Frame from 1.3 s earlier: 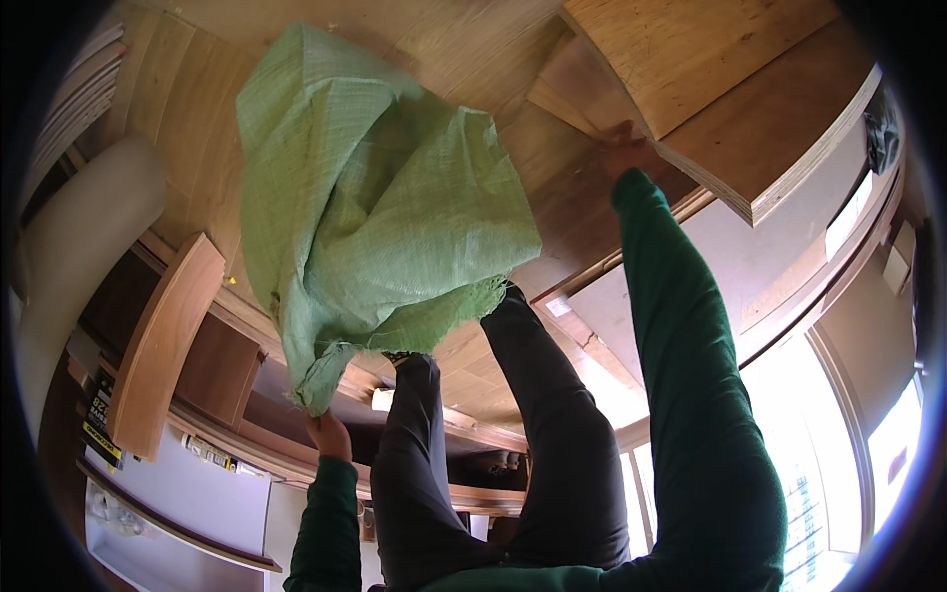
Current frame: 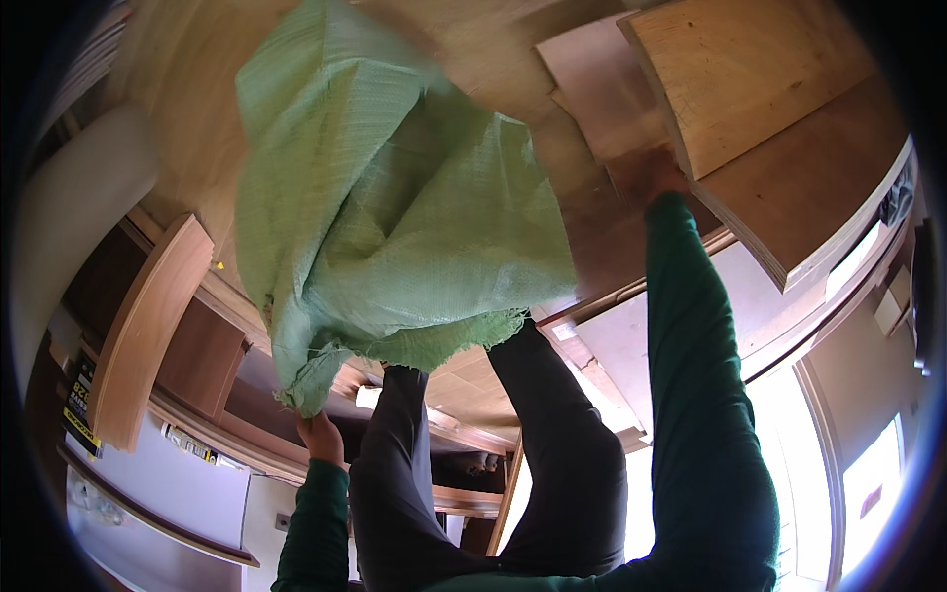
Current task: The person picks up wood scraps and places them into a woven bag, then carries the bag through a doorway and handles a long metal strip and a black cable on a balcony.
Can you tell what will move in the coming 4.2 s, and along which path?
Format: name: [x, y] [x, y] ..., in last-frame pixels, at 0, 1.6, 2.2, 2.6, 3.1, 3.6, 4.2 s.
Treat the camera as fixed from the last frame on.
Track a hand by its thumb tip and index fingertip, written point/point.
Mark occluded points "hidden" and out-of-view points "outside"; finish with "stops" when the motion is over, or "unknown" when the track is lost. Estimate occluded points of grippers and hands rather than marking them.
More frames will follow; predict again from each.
green woven bag: [392, 207] [387, 212] [208, 503] hidden hidden [156, 474] hidden
stack of narrow plywood scraps: [629, 181] [621, 181] [634, 469] outside outside [456, 579] [405, 583]
left hand: [312, 401]/[311, 390] [284, 410]/[279, 390] [133, 508]/[112, 447] unknown
right hand: [643, 163]/[663, 158] [621, 188]/[605, 183] [620, 534]/[636, 484] outside outside outside/[479, 554] outside

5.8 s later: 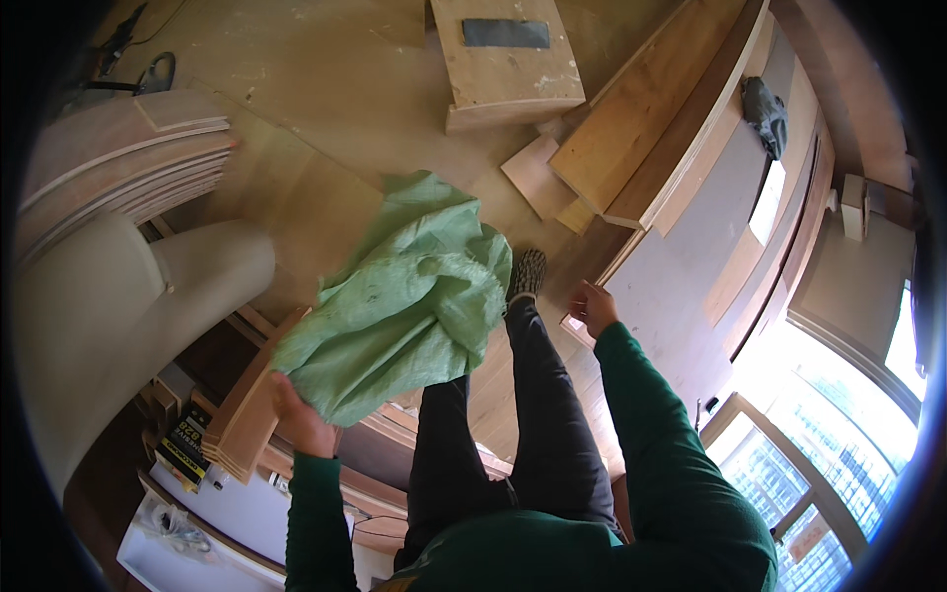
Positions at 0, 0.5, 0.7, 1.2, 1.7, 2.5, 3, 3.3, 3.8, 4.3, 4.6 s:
green woven bag: [407, 303] [424, 285] [422, 284] [425, 277] [424, 273] [427, 268] [430, 266] [435, 258] [411, 270] [359, 307] [361, 316]
stack of wide plywood scraps: [537, 176] [537, 176] [544, 161] [551, 171] [554, 171] [545, 178] [548, 163] [531, 172] [510, 236] [167, 511] [332, 458]
left hand: [273, 377]/[289, 355] [291, 360]/[295, 349] [295, 343]/[296, 337] [302, 322]/[296, 326] [308, 301]/[298, 310] [311, 303]/[307, 310] [311, 312]/[313, 311] [323, 318]/[329, 309] [343, 329]/[376, 302] [337, 347]/[364, 315] [331, 336]/[357, 309]
right hand: [582, 281]/[576, 287] [550, 217]/[547, 220] [552, 216]/[551, 219] [580, 215]/[587, 221] [553, 216]/[576, 216] [552, 205]/[560, 195] [551, 214]/[567, 196] [549, 226]/[557, 210] [627, 286]/[638, 253] [549, 415]/[516, 346] [614, 433]/[613, 321]

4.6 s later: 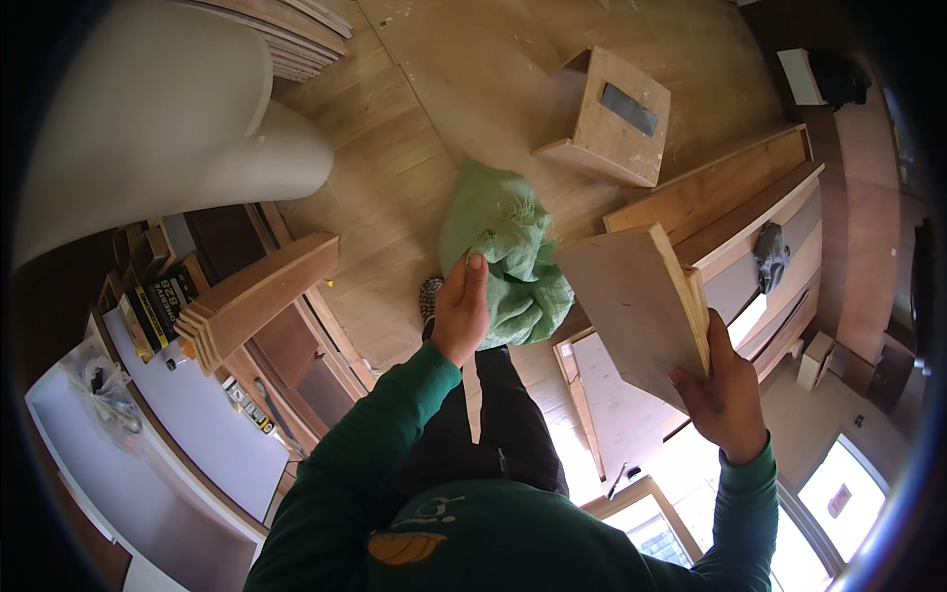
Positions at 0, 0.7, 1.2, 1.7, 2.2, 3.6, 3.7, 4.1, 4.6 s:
green woven bag: [506, 255] [513, 252] [498, 256] [510, 257] [508, 261] [488, 269] [478, 267] [471, 267] [470, 279]
stack of wide plywood scraps: [636, 308] [565, 309] [577, 315] [588, 320] [558, 325] [481, 262] [474, 261] [475, 275] hidden
left hand: [478, 258]/[494, 249] [556, 288]/[557, 268] [587, 294]/[589, 276] [509, 319]/[507, 292] [492, 361]/[490, 334] [428, 323]/[428, 309] [395, 309]/[399, 294] [388, 315]/[390, 299] [373, 319]/[379, 304]
right hand: [682, 376]/[703, 311] [572, 326]/[569, 295] [548, 315]/[541, 293] [601, 293]/[604, 283] [569, 271]/[562, 256] [510, 268]/[531, 237] [530, 269]/[554, 240] [548, 261]/[558, 256] [551, 257]/[544, 252]

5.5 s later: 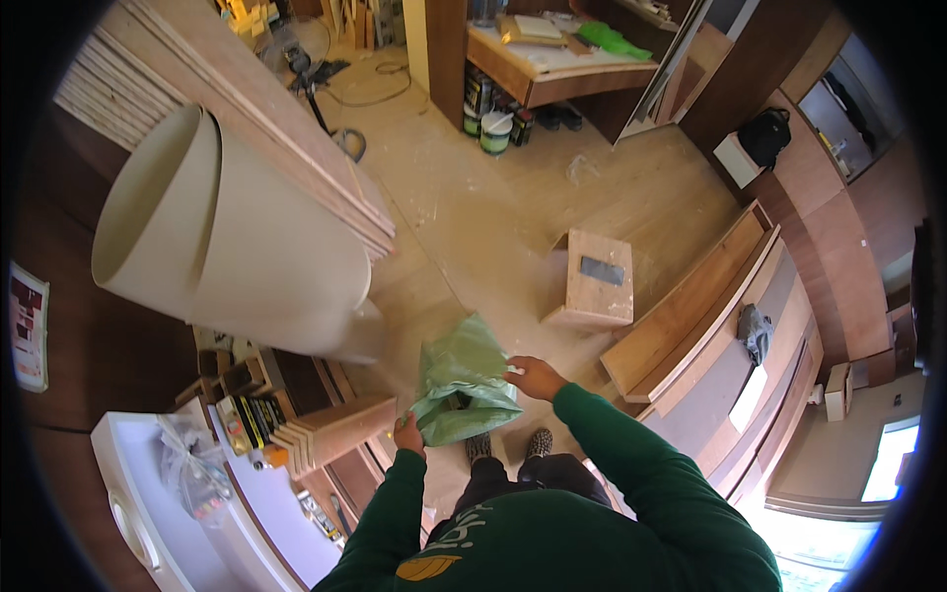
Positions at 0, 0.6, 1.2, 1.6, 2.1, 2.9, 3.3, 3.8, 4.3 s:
green woven bag: [465, 385] [481, 304] [471, 155] [446, 84] [420, 39] [398, 10] [399, 17] [418, 56] [423, 69]
left hand: [410, 410]/[413, 410] [419, 266]/[423, 264] [406, 89]/[411, 92] [399, 33]/[405, 38] outside outside [390, 1]/[391, 3] [417, 40]/[412, 45] [457, 38]/[452, 35]
right hand: [509, 374]/[511, 366] [645, 464]/[649, 470] [630, 274]/[635, 271] [582, 256]/[589, 267] [552, 196]/[553, 203] [528, 148]/[529, 154] [517, 127]/[517, 133] [493, 129]/[493, 138] [477, 147]/[477, 160]

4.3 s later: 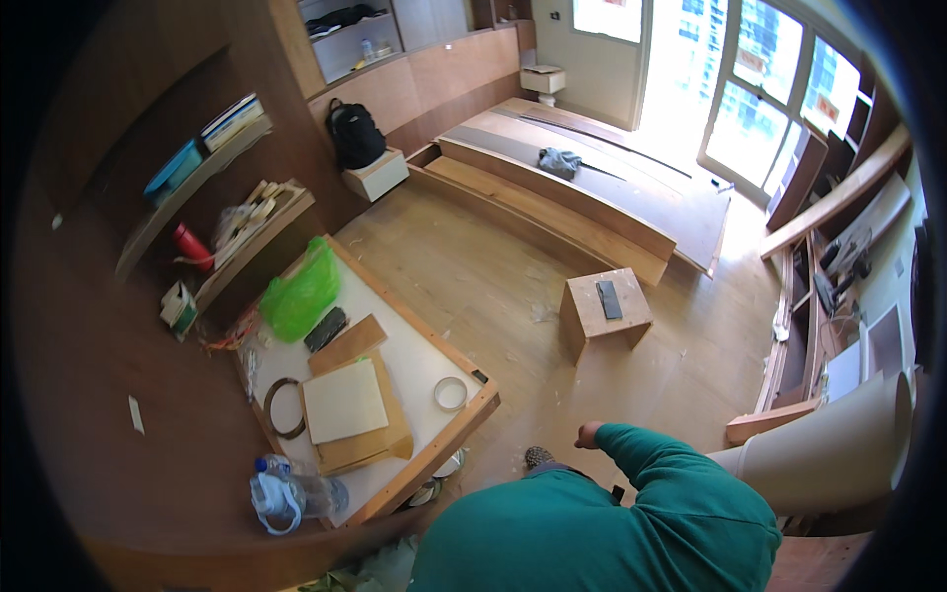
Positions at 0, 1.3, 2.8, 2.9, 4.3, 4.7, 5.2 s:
left hand: [348, 534]/[334, 542] [445, 493]/[438, 495] [633, 398]/[625, 396] [622, 397]/[614, 393] [680, 266]/[679, 269] [728, 215]/[721, 219] [739, 198]/[731, 201]
right hand: [574, 445]/[582, 441] [641, 459]/[646, 456] [729, 403]/[726, 405] [731, 399]/[729, 401] [796, 301]/[795, 304] [796, 310]/[795, 313] [794, 276]/[795, 286]

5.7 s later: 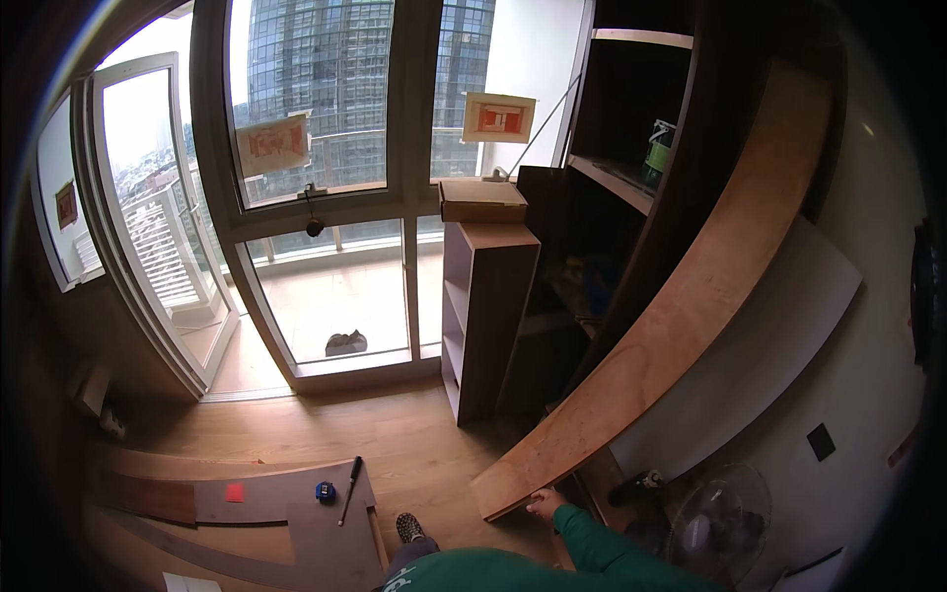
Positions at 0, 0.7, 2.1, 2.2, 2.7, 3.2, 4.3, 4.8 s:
left hand: [343, 583]/outside [283, 419]/[287, 426] [241, 446]/[247, 454] [218, 423]/[223, 431] [190, 357]/[197, 365] [160, 331]/[169, 340] [121, 202]/[128, 198] [150, 219]/[152, 220]
right hand: [526, 512]/[532, 501] [482, 462]/[491, 466] [337, 351]/[345, 352] [310, 347]/[320, 348] [229, 350]/[234, 352] [217, 331]/[223, 328] [231, 343]/[236, 347] [254, 339]/[260, 344]

